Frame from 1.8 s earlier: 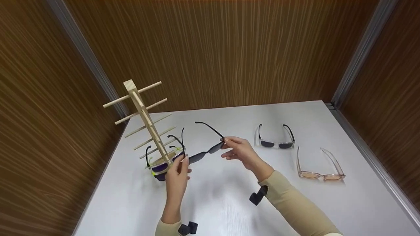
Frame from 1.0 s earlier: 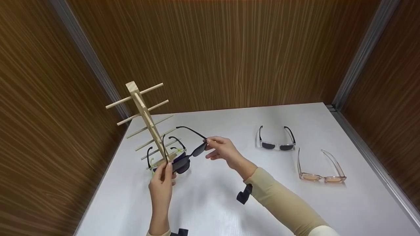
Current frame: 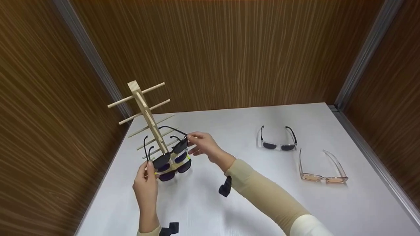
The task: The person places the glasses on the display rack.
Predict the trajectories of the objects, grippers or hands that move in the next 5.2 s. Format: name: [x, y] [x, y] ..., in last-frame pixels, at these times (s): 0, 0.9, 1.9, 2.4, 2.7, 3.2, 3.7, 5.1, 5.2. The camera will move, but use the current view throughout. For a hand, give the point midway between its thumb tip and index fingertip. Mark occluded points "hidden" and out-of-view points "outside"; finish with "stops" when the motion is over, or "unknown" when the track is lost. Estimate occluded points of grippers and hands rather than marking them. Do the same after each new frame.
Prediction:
left hand: [154, 159] [149, 156] [146, 164] [154, 173] [163, 179] [179, 183] [193, 183] [230, 178] [234, 177]
right hand: [190, 136] [187, 139] [197, 143] [208, 150] [214, 157] [220, 164] [229, 166] [268, 169] [272, 169]

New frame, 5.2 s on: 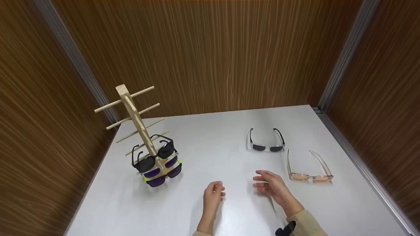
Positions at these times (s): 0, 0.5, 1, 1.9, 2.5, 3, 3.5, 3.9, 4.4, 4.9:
left hand: [225, 180] [238, 180] [250, 181] [266, 179] [272, 172] [280, 172] [285, 171] [288, 170] [294, 171] [294, 172]
right hand: [262, 171] [278, 173] [298, 177] [335, 179] [342, 178] [339, 177] [336, 175] [333, 173] [330, 173] [329, 175]

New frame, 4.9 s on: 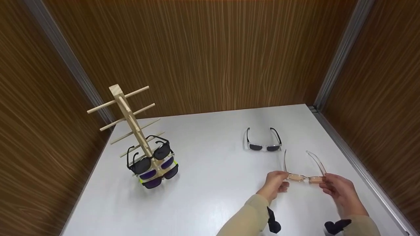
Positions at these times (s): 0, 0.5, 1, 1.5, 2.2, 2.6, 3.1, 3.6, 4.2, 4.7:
translucent peach glasses: [306, 178] [306, 179] [301, 177] [296, 175] [284, 172] [276, 170] [268, 172] [259, 172] [249, 175] [242, 175]
left hand: [291, 172] [290, 170] [286, 166] [281, 165] [268, 163] [260, 162] [252, 164] [244, 167] [234, 171] [225, 173]
right hand: [325, 174] [326, 176] [323, 174] [318, 171] [307, 166] [300, 165] [290, 164] [280, 163] [270, 165] [261, 165]

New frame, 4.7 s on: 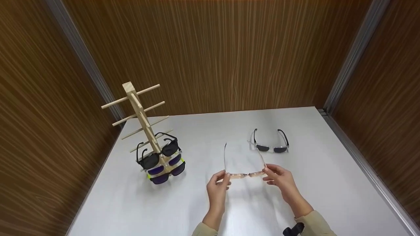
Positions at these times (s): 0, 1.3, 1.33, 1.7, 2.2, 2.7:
translucent peach glasses: [247, 175] [226, 170] [226, 170] [221, 168] [211, 164] [203, 159]
left hand: [231, 171] [209, 169] [208, 169] [203, 167] [192, 165] [183, 161]
right hand: [268, 165] [248, 158] [247, 158] [242, 154] [232, 149] [223, 143]

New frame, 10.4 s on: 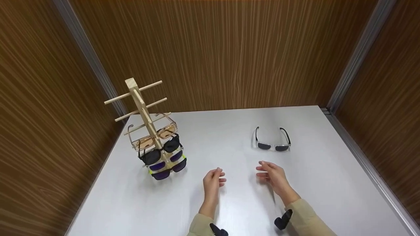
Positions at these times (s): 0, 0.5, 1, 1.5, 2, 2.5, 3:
left hand: [224, 168] [233, 164] [243, 157] [250, 151] [254, 147] [256, 144] [260, 141]
right hand: [264, 161] [277, 161] [287, 160] [291, 156] [296, 151] [296, 148] [293, 145]

